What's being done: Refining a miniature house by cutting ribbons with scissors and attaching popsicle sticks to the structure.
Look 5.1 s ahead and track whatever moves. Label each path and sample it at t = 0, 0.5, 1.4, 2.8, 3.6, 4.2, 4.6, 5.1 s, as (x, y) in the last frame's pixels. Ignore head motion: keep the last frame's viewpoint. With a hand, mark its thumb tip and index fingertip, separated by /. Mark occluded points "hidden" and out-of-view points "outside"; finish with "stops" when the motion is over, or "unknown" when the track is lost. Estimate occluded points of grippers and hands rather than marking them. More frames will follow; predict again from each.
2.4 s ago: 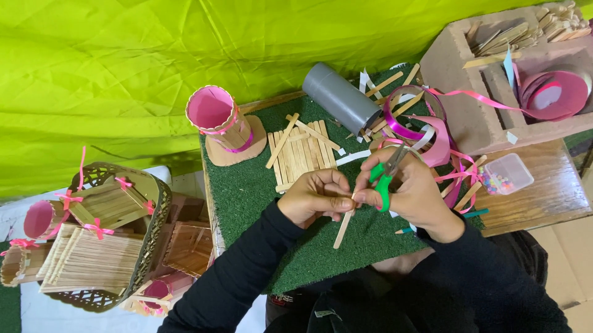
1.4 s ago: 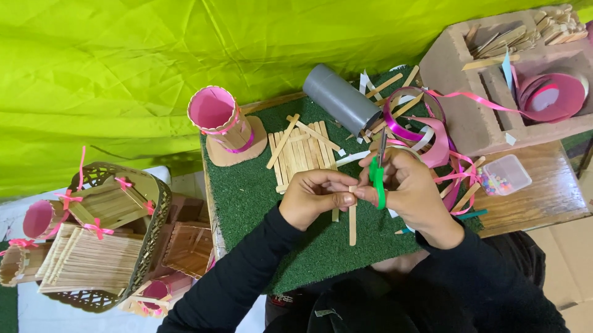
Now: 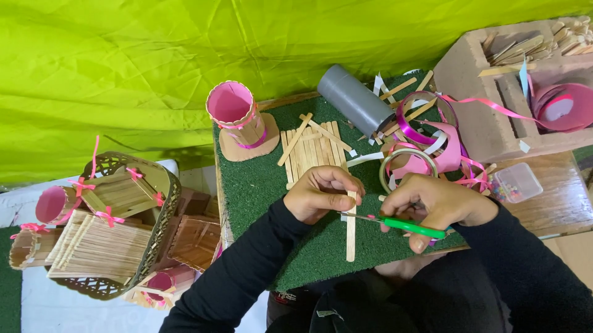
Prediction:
green-handled scissors: (394, 223) (401, 219) (406, 198) (389, 226) (389, 161) (391, 127) (373, 137) (378, 130)
wooden popsicle stick: (351, 227) (360, 224) (369, 185) (349, 212) (359, 189) (355, 149) (346, 151) (351, 152)
left hand: (349, 208)/(351, 191) (361, 202)/(365, 185) (366, 197)/(361, 165) (364, 209)/(371, 189) (357, 200)/(361, 185) (350, 157)/(329, 132) (348, 157)/(326, 135) (352, 158)/(335, 142)
right hand: (413, 259)/(379, 235) (418, 254)/(391, 232) (412, 226)/(403, 211) (393, 253)/(393, 235) (371, 185)/(376, 153) (363, 143)/(374, 114) (356, 157)/(361, 128) (359, 157)/(362, 128)

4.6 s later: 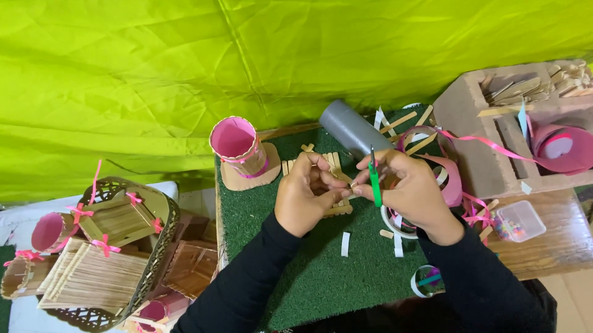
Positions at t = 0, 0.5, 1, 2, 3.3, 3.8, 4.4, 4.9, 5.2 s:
green-handled scissors: (373, 176) (380, 168) (394, 159) (391, 179) (383, 197) (402, 174) (384, 168) (383, 192) (386, 175)
wooden popsicle stick: (347, 188) (352, 188) (344, 179) (355, 193) (350, 200) (344, 189) (347, 194) (359, 194) (337, 165)
left hand: (348, 193)/(327, 170) (352, 194)/(336, 178) (349, 187)/(345, 170) (354, 196)/(349, 186) (347, 194)/(353, 190) (349, 188)/(348, 178) (363, 201)/(356, 190) (356, 205)/(356, 196) (330, 175)/(327, 166)
right hand: (356, 194)/(362, 166) (359, 194)/(362, 165) (364, 186)/(374, 158) (360, 187)/(373, 164) (355, 206)/(360, 169) (362, 191)/(374, 159) (356, 197)/(359, 172) (364, 200)/(368, 177) (364, 205)/(366, 176)

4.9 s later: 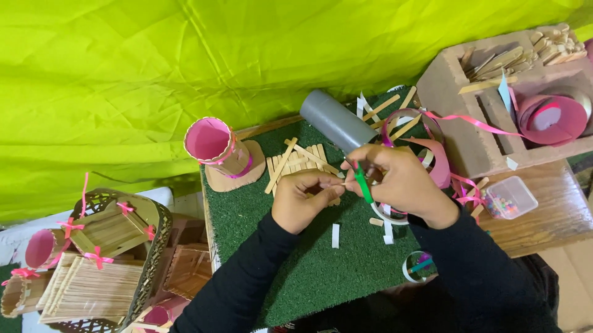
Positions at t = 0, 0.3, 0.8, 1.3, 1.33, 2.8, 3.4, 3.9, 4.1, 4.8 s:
green-handled scissors: (361, 179) (363, 162) (336, 187) (345, 191) (347, 192) (356, 178) (376, 222) (374, 227) stops
wooden popsicle stick: (341, 183) (314, 156) (314, 153) (323, 157) (325, 158) (295, 169) (292, 170) (311, 178) (314, 178) (327, 180)
left hand: (341, 194)/(340, 185) (308, 167)/(304, 157) (305, 165)/(303, 155) (313, 169)/(311, 159) (316, 173)/(314, 163) (292, 174)/(294, 171) (290, 174)/(291, 172) (310, 181)/(307, 173) (312, 182)/(306, 179) (322, 188)/(315, 186)
right hand: (346, 189)/(347, 165) (344, 194)/(345, 164) (328, 219)/(332, 202) (336, 224)/(342, 204) (338, 229)/(344, 210) (355, 182)/(352, 160) (408, 229)/(386, 197) (397, 184)/(398, 184) (386, 142)/(392, 147) (386, 144)/(384, 140)

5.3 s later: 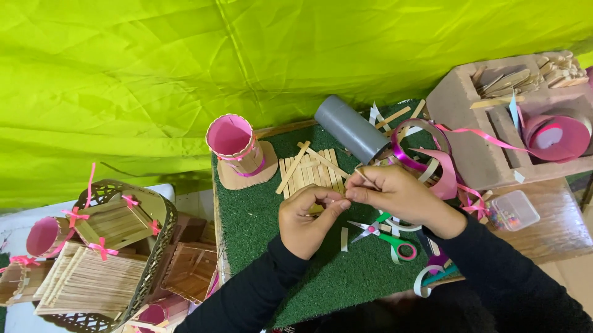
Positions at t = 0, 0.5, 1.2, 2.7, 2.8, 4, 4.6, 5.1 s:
green-handled scissors: (382, 233) (382, 233) (382, 233) (382, 233) (382, 233) (382, 233) (382, 226) (408, 215)
wooden popsicle stick: (341, 197) (333, 191) (339, 191) (332, 186) (332, 189) (341, 196) (333, 188) (332, 186)
pointed popsicle stick: hidden hidden hidden hidden hidden (358, 189) (354, 161) (357, 162)
left hand: (350, 203)/(340, 198) (337, 191)/(333, 180) (339, 197)/(334, 188) (328, 186)/(323, 177) (332, 190)/(327, 181) (342, 196)/(345, 194) (326, 188)/(334, 186) (327, 187)/(334, 186)
right hand: (349, 190)/(348, 195) (346, 184)/(338, 192) (356, 195)/(351, 190) (343, 198)/(342, 186) (344, 194)/(339, 193) (362, 188)/(358, 172) (393, 237)/(383, 208) (407, 229)/(400, 207)

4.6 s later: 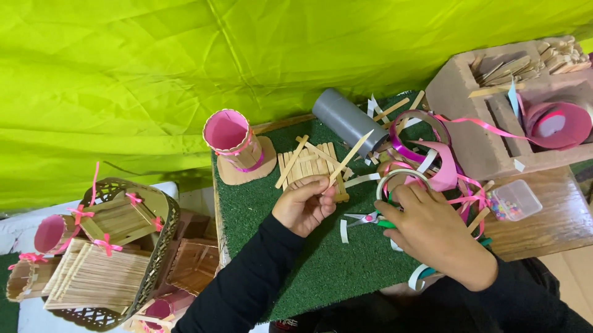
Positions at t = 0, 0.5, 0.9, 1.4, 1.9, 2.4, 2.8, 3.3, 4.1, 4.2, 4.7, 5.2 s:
green-handled scissors: (380, 220) (405, 209) (415, 206) (386, 219) (367, 213) (366, 212) (364, 212) (363, 214) (408, 208) (389, 178) (373, 160) (374, 183)
wooden popsicle stick: (330, 183) (329, 182) (330, 181) (332, 185) (338, 187) (340, 188) (338, 188) (339, 189) (330, 174) (322, 169) (324, 175) (345, 190)
pointed popsicle stick: (351, 155) (353, 156) (355, 158) (360, 162) (365, 167) (365, 169) (363, 170) (363, 170) (360, 162) (359, 161) (357, 155) (349, 181)
left hand: (323, 183)/(331, 181) (323, 182)/(330, 181) (323, 183)/(330, 182) (326, 188)/(332, 187) (334, 189)/(338, 187) (335, 192)/(338, 190) (335, 191)/(337, 191) (335, 192)/(337, 193) (325, 180)/(330, 175) (317, 173)/(324, 171) (322, 177)/(328, 175) (342, 192)/(344, 188)
right hand: (391, 231)/(381, 202) (405, 223)/(397, 201) (433, 212)/(410, 189) (386, 258)/(377, 211) (367, 243)/(361, 211) (364, 241)/(360, 214) (361, 243)/(360, 215) (359, 244)/(362, 218) (396, 217)/(408, 181) (389, 182)/(394, 158) (372, 167)/(378, 143) (354, 190)/(364, 166)

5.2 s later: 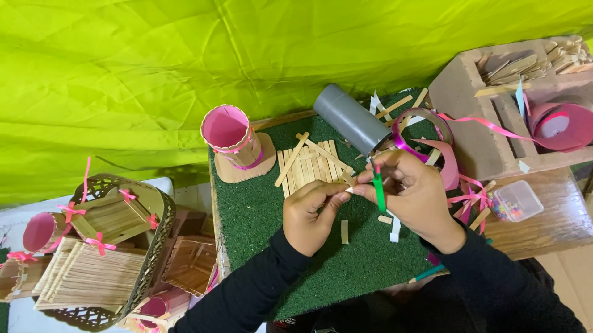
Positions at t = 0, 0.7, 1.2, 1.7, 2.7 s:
green-handled scissors: (378, 182) (385, 162) (374, 166) (374, 187) (370, 185)
wooden popsicle stick: (348, 190) (346, 193) (340, 199) (337, 187) (342, 197)
pointed popsicle stick: (352, 180) (361, 182) (353, 190) (356, 203) (359, 212)
left hand: (345, 192)/(347, 188) (357, 208)/(347, 183) (349, 206)/(342, 191) (346, 195)/(346, 187) (356, 210)/(353, 193)
right hand: (357, 189)/(367, 165) (357, 187)/(367, 159) (345, 192)/(353, 163) (358, 219)/(361, 186) (356, 222)/(358, 187)

